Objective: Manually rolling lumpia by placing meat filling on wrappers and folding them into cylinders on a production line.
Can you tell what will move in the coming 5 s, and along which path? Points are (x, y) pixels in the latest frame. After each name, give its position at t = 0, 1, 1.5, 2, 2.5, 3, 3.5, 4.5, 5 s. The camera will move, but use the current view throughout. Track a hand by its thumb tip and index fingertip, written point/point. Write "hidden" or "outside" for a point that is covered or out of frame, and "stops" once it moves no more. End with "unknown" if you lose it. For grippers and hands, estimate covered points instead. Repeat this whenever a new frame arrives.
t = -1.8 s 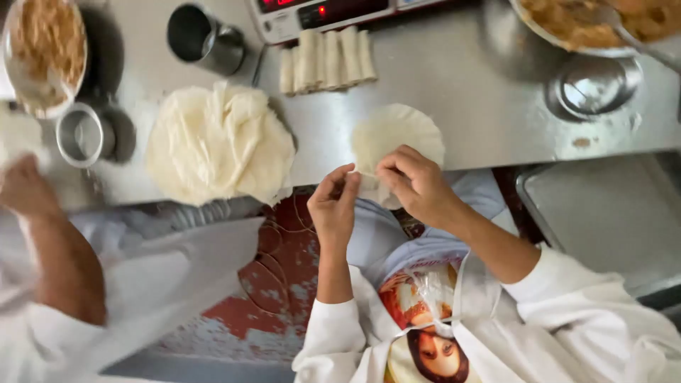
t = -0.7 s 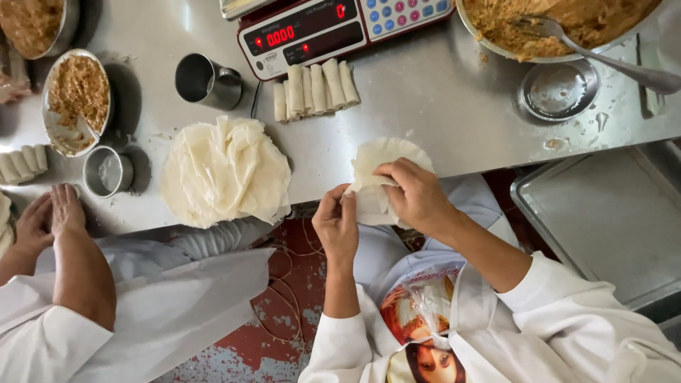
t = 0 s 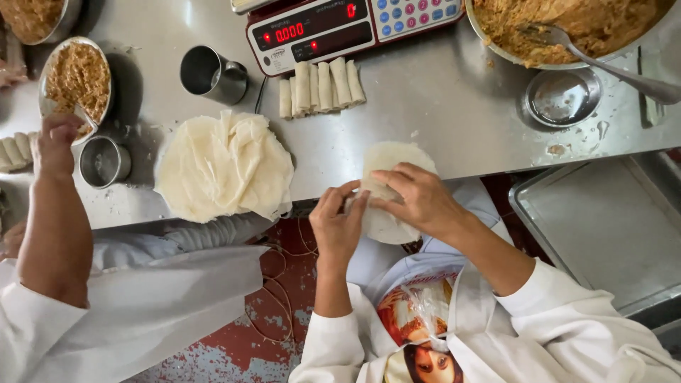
thin round wrapper rolled into a lumpia: (394, 191) (392, 196) (370, 187) (379, 202) (481, 148) (438, 204) (433, 204) (429, 152) (446, 127)
thin round lumpia wrapper: hidden hidden hidden (387, 186) (335, 155) (263, 169) stops
left hand: (364, 193)/(358, 185) (374, 193)/(364, 177) (348, 194)/(346, 183) (337, 187)/(338, 212) (260, 159)/(279, 166) (442, 230)/(416, 160) (414, 243)/(405, 233) (408, 181)/(406, 170) (404, 129)/(395, 127)
right hand: (374, 196)/(370, 176) (394, 184)/(376, 186) (398, 180)/(388, 165) (393, 172)/(387, 170) (523, 112)/(531, 99) (429, 180)/(449, 195) (469, 198)/(473, 183) (464, 190)/(459, 173) (495, 117)/(493, 112)

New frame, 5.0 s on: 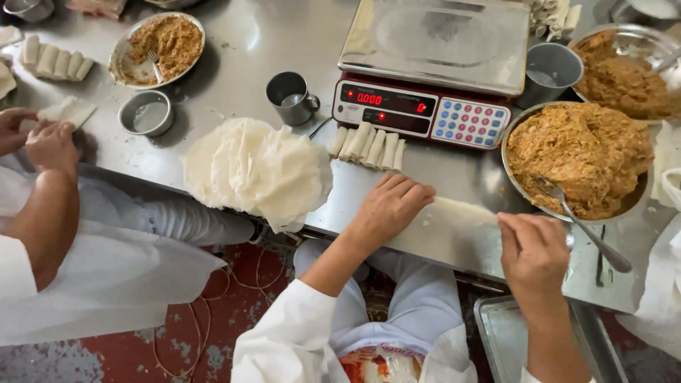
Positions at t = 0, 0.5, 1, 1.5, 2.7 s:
thin round wrapper rolled into a lumpia: (464, 212) (437, 220) (425, 215) (437, 223) (445, 217)
metal fork: (580, 223) (580, 223) (580, 223) (573, 205) (551, 201)
left hand: (435, 198)/(427, 194) (452, 253)/(450, 243) (453, 296)/(472, 247) (451, 293)/(484, 248) (452, 251)/(449, 224)
right hand: (500, 221)/(500, 216) (541, 250)/(545, 236) (447, 214)/(450, 195) (573, 225)/(588, 203) (576, 243)/(570, 214)

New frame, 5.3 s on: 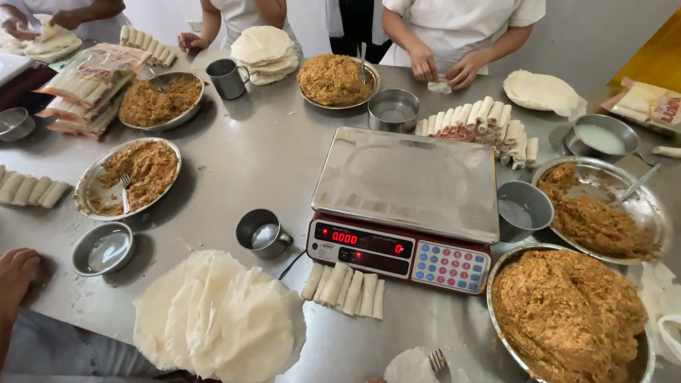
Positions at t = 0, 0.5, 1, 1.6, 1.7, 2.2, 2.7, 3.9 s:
thin round wrapper rolled into a lumpia: (417, 368) (417, 368) (420, 361) (437, 361) (437, 362) (438, 355) (434, 358) (436, 360)
metal fork: hidden hidden (442, 359) (496, 367) (501, 367) (477, 380) (460, 371) (535, 361)
left hand: (44, 246)/(51, 242) (48, 246)/(54, 237) outside outside outside outside/(440, 376) outside/(439, 376) outside/(447, 382)

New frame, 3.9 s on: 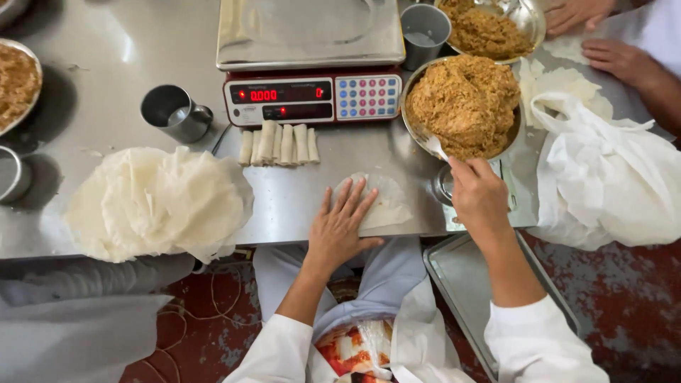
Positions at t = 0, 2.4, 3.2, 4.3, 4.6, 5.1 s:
thin round wrapper rolled into a lumpia: (378, 202) (323, 219) (366, 207) (364, 216) stops
metal fork: (439, 151) (390, 190) (445, 153) (451, 160) stops
left hand: (382, 247)/(377, 190) (336, 242)/(336, 224) (358, 225)/(350, 207) (350, 225)/(335, 208) (376, 230)/(364, 204) (380, 236)/(349, 199)
right hand: (458, 171)/(452, 162) (420, 203)/(421, 198) (436, 168)/(434, 167) (390, 225)/(391, 203) (399, 222)/(388, 216) (378, 204)/(372, 182)

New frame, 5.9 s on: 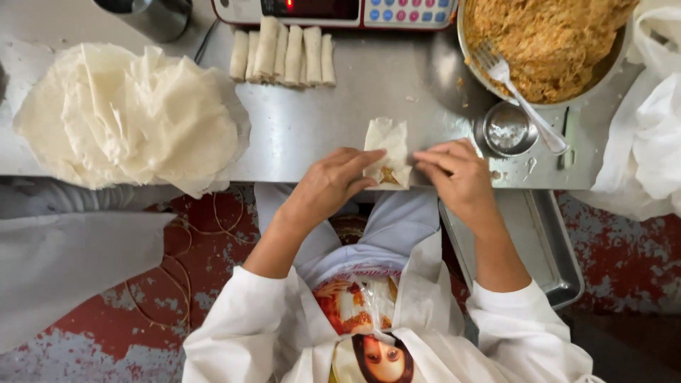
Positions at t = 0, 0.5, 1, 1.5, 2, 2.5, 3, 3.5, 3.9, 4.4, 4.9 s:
thin round wrapper rolled into a lumpia: (386, 154) (385, 152) (386, 153) (386, 150) (388, 135) (391, 133) (398, 132) stops
left hand: (376, 183)/(385, 150) (387, 183)/(394, 159) (391, 181)/(394, 155) (389, 161)/(386, 154) (385, 159)/(385, 138) (375, 135)/(385, 120) (384, 151)/(387, 117) stops
right hand: (418, 164)/(414, 156) (387, 176)/(391, 168) (393, 200)/(395, 176) (387, 175)/(395, 160) (392, 144)/(394, 140) (408, 136)/(400, 131) (400, 144)/(406, 112) (649, 118)/outside outside (429, 145)/(492, 70) (399, 185)/(443, 118)

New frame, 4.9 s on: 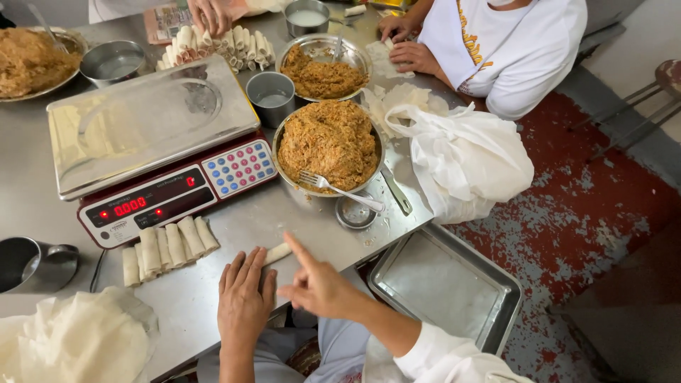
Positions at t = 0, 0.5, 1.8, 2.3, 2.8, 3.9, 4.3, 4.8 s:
thin round wrapper rolled into a lumpia: (277, 253) (275, 253) (269, 264) (140, 248) (157, 246) stops
thin round lumpia wrapper: (111, 333) (111, 333) (111, 333) (111, 333) (93, 347) (226, 271) (240, 267) (257, 274)
left hand: (272, 275)/(263, 251) (270, 274)/(260, 250) (274, 274)/(263, 262) (172, 250)/(156, 244) (156, 304)/(134, 305) (218, 281)/(200, 279) (182, 283)/(158, 270) (249, 324)/(228, 304)
right hand: (278, 293)/(287, 231) (415, 160)/(459, 132) (272, 269)/(271, 251) (273, 260)/(270, 239) (274, 267)/(270, 256) (276, 247)/(261, 245) (261, 292)/(253, 288) (288, 340)/(278, 312)

